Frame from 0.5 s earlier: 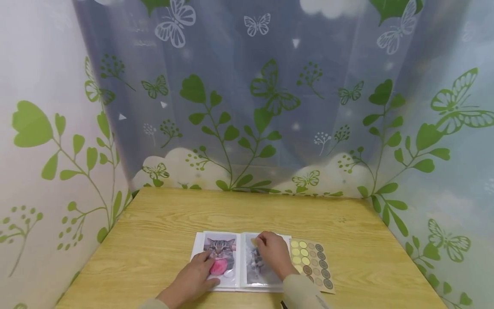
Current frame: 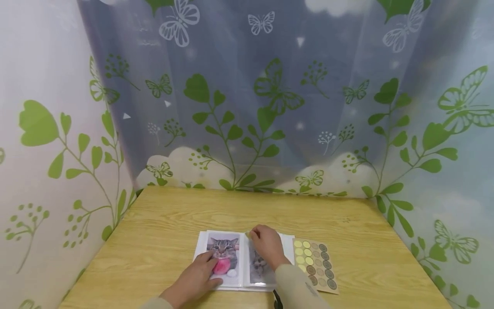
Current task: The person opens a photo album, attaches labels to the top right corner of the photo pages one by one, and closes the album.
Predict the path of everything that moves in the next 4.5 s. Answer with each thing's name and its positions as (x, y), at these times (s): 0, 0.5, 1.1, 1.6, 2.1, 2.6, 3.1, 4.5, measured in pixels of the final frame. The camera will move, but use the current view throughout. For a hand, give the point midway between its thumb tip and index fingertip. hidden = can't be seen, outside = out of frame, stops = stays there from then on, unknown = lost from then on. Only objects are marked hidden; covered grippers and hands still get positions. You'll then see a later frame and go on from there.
round gold sticker: (248, 235) (243, 232) (238, 232) (236, 236) (235, 237) (235, 238) (235, 238) hidden
right hand: (251, 229) (244, 227) (240, 227) (238, 232) (237, 234) (234, 237) (234, 240) (230, 238)

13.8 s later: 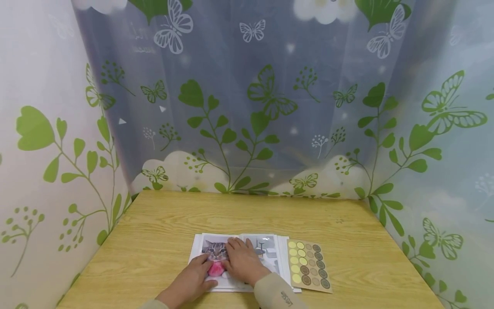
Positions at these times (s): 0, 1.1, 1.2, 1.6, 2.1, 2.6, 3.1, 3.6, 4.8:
left hand: (216, 267) (217, 266) (217, 266) (217, 266) (215, 265) (212, 262) (215, 256) (228, 250) (283, 249)
right hand: (226, 247) (228, 246) (228, 246) (229, 246) (229, 245) (241, 244) (272, 241) (306, 248) (329, 257)

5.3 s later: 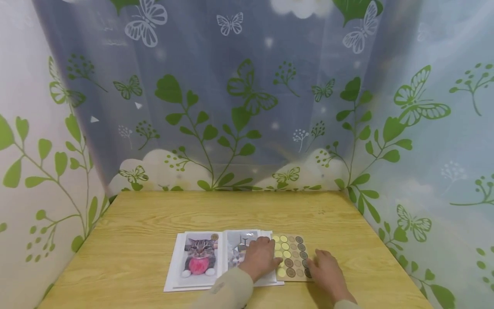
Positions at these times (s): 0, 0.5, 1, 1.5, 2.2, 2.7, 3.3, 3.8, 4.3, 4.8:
sheet of round gold stickers: (293, 257) (293, 257) (293, 257) (293, 257) (293, 257) (293, 256) (294, 255) (295, 252) (296, 250) (297, 244)
left hand: (275, 248) (276, 250) (276, 255) (276, 254) (277, 253) (277, 252) (283, 249) (287, 244) (290, 244) (292, 237)

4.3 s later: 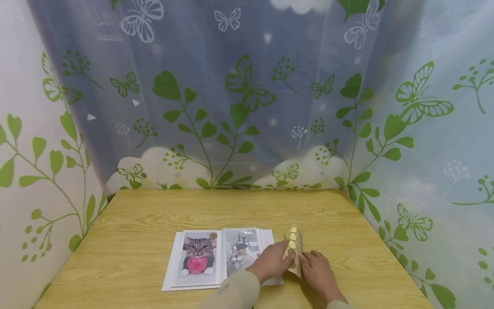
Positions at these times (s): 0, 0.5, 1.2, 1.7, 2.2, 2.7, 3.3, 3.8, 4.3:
sheet of round gold stickers: (295, 250) (296, 243) (294, 239) (292, 240) (293, 238) (292, 238) (292, 240) (291, 241) (287, 241)
left hand: (290, 243) (291, 236) (284, 234) (274, 229) (274, 230) (281, 235) (285, 239) stops
right hand: (300, 248) (298, 241) (301, 236) stops

